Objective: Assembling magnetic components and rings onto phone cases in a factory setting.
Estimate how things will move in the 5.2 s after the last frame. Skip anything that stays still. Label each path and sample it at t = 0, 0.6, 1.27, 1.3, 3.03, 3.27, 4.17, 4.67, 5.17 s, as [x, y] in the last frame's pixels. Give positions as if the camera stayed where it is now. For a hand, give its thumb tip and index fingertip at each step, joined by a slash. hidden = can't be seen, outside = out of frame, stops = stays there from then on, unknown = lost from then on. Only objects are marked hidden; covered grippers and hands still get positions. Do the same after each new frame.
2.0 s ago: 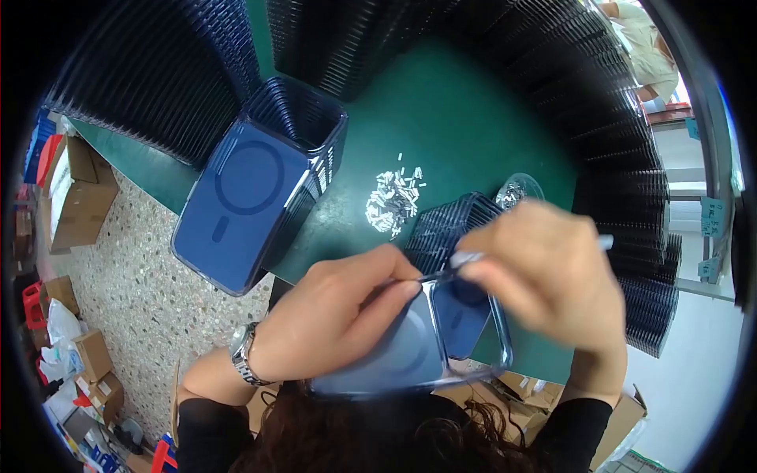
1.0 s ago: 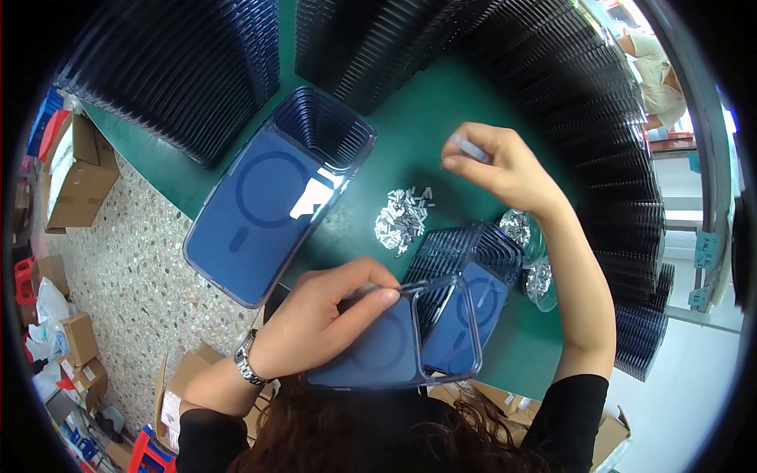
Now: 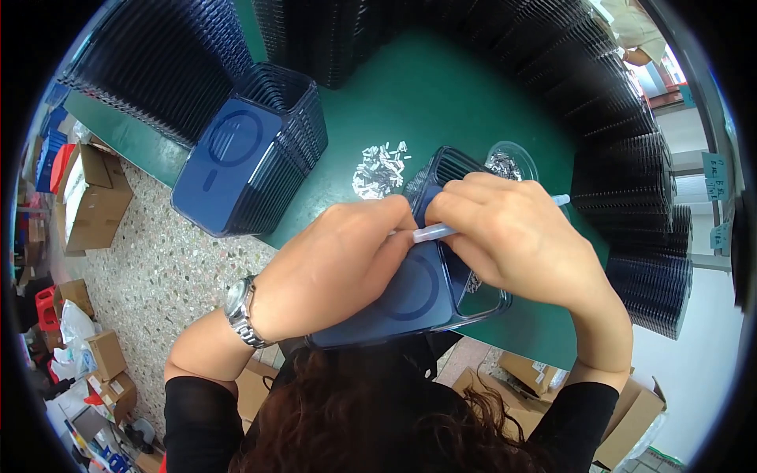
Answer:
translucent pen-shaped tool: [487, 218] [526, 228] [626, 201] [626, 205] [486, 250] [494, 256] [541, 268] [579, 249] [546, 228]
translucent blue phone case: [412, 287] [425, 271] [416, 166] [382, 141] [229, 139] stops
translucent blue phone case: [440, 207] [440, 207] [440, 207] [440, 207] [333, 193] [372, 200] [455, 139] [487, 263] [463, 269]
left hand: [402, 238]/[402, 236] [412, 220]/[406, 218] [389, 243]/[359, 161] [369, 223]/[332, 139] [295, 161]/[319, 127] [329, 165]/[342, 130] [463, 113]/[490, 160] [496, 212]/[487, 205] [476, 219]/[467, 212]
right hand: [455, 236]/[450, 219] [483, 235]/[482, 219] [602, 202]/[622, 182] [616, 204]/[633, 184] [470, 237]/[472, 237] [474, 241]/[480, 240] [525, 251]/[526, 239] [563, 241]/[569, 234] [520, 223]/[523, 214]

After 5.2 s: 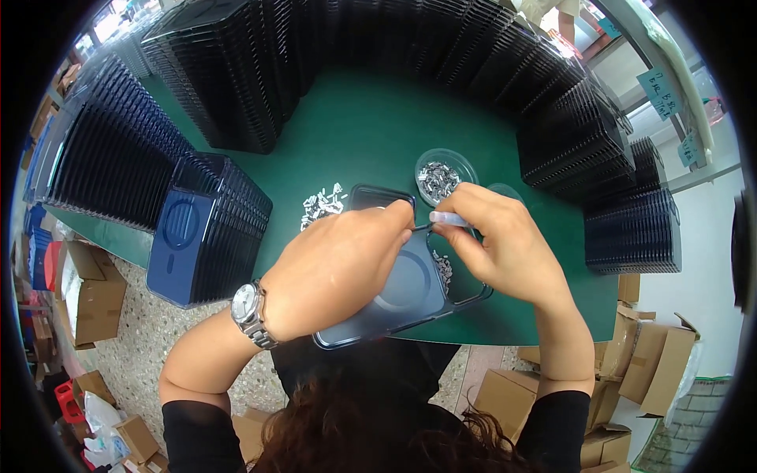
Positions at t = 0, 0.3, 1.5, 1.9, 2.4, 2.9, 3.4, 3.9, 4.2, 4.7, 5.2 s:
translucent pen-shaped tool: [473, 221] [493, 225] [376, 164] [377, 167] [355, 178] [359, 175] [376, 139] [388, 216] [397, 222] [417, 229] [453, 223]
translucent blue phone case: [402, 284] [385, 281] [308, 337] [308, 316] [314, 331] [318, 314] [319, 313] [330, 298] [337, 299] [343, 296] [352, 290]
left hand: [399, 236]/[393, 232] [387, 231]/[382, 230] [310, 311]/[310, 306] [307, 286]/[307, 285] [303, 292]/[303, 288] [288, 292]/[286, 293] [298, 283]/[297, 278] [327, 257]/[325, 256] [332, 255]/[331, 254] [350, 252]/[331, 246] [358, 250]/[337, 252]
right hand: [445, 226]/[446, 216] [444, 237]/[441, 204] [356, 186]/[344, 183] [355, 186]/[351, 179] [347, 192]/[342, 183] [338, 198]/[328, 188] [342, 171]/[348, 168] [370, 238]/[358, 229] [373, 245]/[363, 236] [395, 248]/[377, 235] [408, 250]/[403, 235]

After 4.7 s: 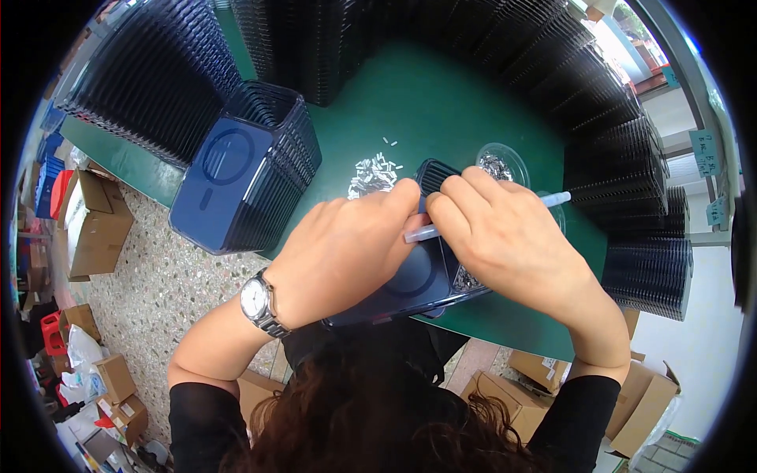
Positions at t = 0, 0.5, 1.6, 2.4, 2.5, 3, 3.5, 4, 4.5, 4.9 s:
translucent pen-shaped tool: [487, 218] [523, 220] [596, 237] [537, 264] [524, 272] [506, 273] [502, 257] [550, 253] [501, 239] [517, 232]
translucent blue phone case: [405, 272] [413, 267] [468, 248] [221, 159] stops
translucent blue phone case: [440, 219] [440, 219] [440, 219] [440, 219] [440, 219] [440, 219] [321, 201] [404, 263] [427, 282] [439, 280]
left hand: [411, 226]/[393, 215] [420, 226]/[400, 224] [484, 278]/[445, 223] [243, 210]/[201, 142] [259, 209]/[214, 130] [431, 259]/[449, 164] [286, 167]/[328, 136] [367, 223]/[365, 202] [411, 236]/[412, 232] [428, 235]/[428, 232]
right hand: [458, 231]/[447, 215] [472, 237]/[473, 221] [527, 230]/[549, 201] [531, 253]/[536, 241] [513, 263]/[519, 250] [488, 254]/[487, 248] [483, 250]/[484, 246] [527, 248]/[531, 248] [488, 250]/[493, 234] [492, 241]/[494, 226]

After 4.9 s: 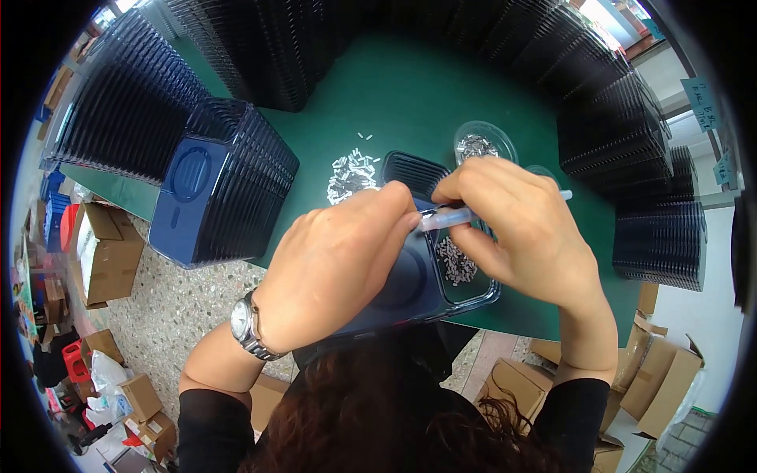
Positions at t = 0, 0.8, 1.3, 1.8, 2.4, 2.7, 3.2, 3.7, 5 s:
translucent pen-shaped tool: [487, 209] [506, 193] [432, 99] [410, 122] [455, 179] [471, 190] [518, 199] [588, 221] [511, 277]
translucent blue phone case: [405, 270] [384, 256] [346, 290] [322, 283] [369, 257] [397, 260] [408, 251] [457, 229] [184, 177]
left hand: [393, 224]/[392, 222] [392, 204]/[375, 210] [347, 256]/[345, 250] [328, 252]/[331, 245] [365, 216]/[360, 209] [384, 219]/[378, 213] [402, 205]/[392, 203] [444, 258]/[447, 214] [423, 242]/[437, 160]
right hand: [463, 223]/[458, 207] [448, 210]/[434, 180] [406, 120]/[398, 107] [384, 138]/[380, 132] [416, 208]/[407, 195] [436, 209]/[433, 198] [472, 214]/[462, 193] [505, 215]/[532, 175] [490, 259]/[491, 251]

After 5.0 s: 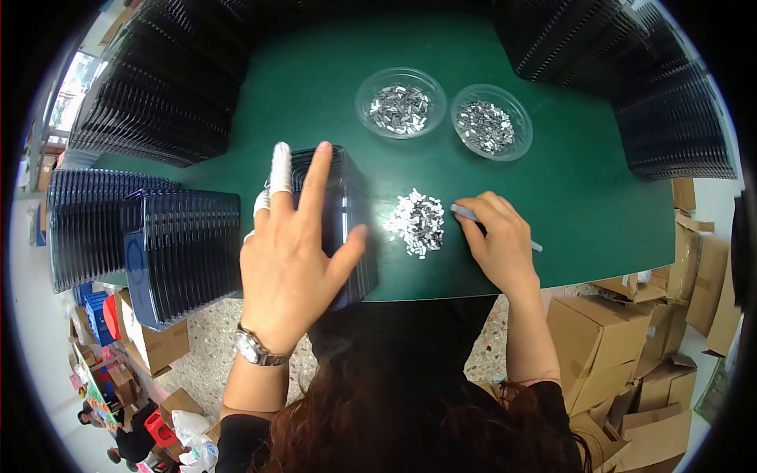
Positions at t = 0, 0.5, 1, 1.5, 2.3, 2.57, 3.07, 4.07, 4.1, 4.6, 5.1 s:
translucent pen-shaped tool: [496, 227] [479, 206] [489, 195] [348, 205] [364, 194] [345, 183] [311, 113] [312, 211] [312, 213] [345, 207] [349, 183]
translucent blue phone case: [310, 225] [225, 256] [286, 284] [297, 299] [288, 302] [279, 288] [279, 317] [289, 302] [290, 304] [313, 298] [300, 289]
left hand: [354, 232]/[318, 145] [173, 256]/[186, 195] [254, 246]/[258, 237] [285, 249]/[290, 240] [286, 244]/[290, 245] [276, 241]/[276, 239] [271, 286]/[270, 277] [271, 264]/[276, 254] [274, 265]/[279, 255] [298, 253]/[306, 246] [284, 246]/[291, 234]
right hand: [463, 214]/[462, 205] [448, 201]/[446, 199] [443, 192]/[438, 182] [341, 231]/[306, 223] [330, 237]/[308, 207] [315, 222]/[302, 203] [297, 135]/[306, 124] [310, 243]/[285, 240] [309, 247]/[287, 242] [329, 240]/[325, 222] [329, 217]/[295, 181]

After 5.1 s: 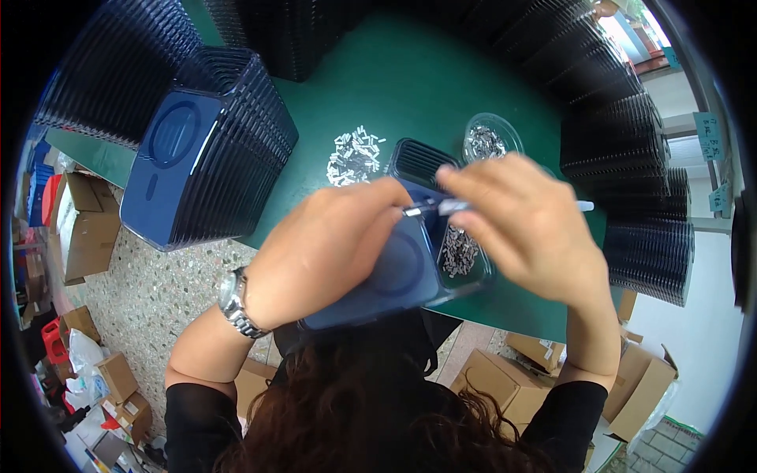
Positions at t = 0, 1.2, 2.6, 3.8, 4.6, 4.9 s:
translucent pen-shaped tool: [516, 207] [462, 212] [476, 221] [490, 215] [527, 228] [521, 223]
translucent blue phone case: [396, 267] [400, 276] [409, 273] [416, 271] [413, 263] [422, 251]
left hand: [390, 217]/[398, 208] [404, 227]/[400, 224] [412, 227]/[416, 219] [431, 227]/[423, 219] [427, 225]/[421, 216] [431, 207]/[421, 200]
right hand: [471, 219]/[461, 173] [436, 231]/[436, 211] [459, 228]/[453, 217] [465, 230]/[461, 214] [473, 237]/[477, 212] [472, 224]/[476, 201]

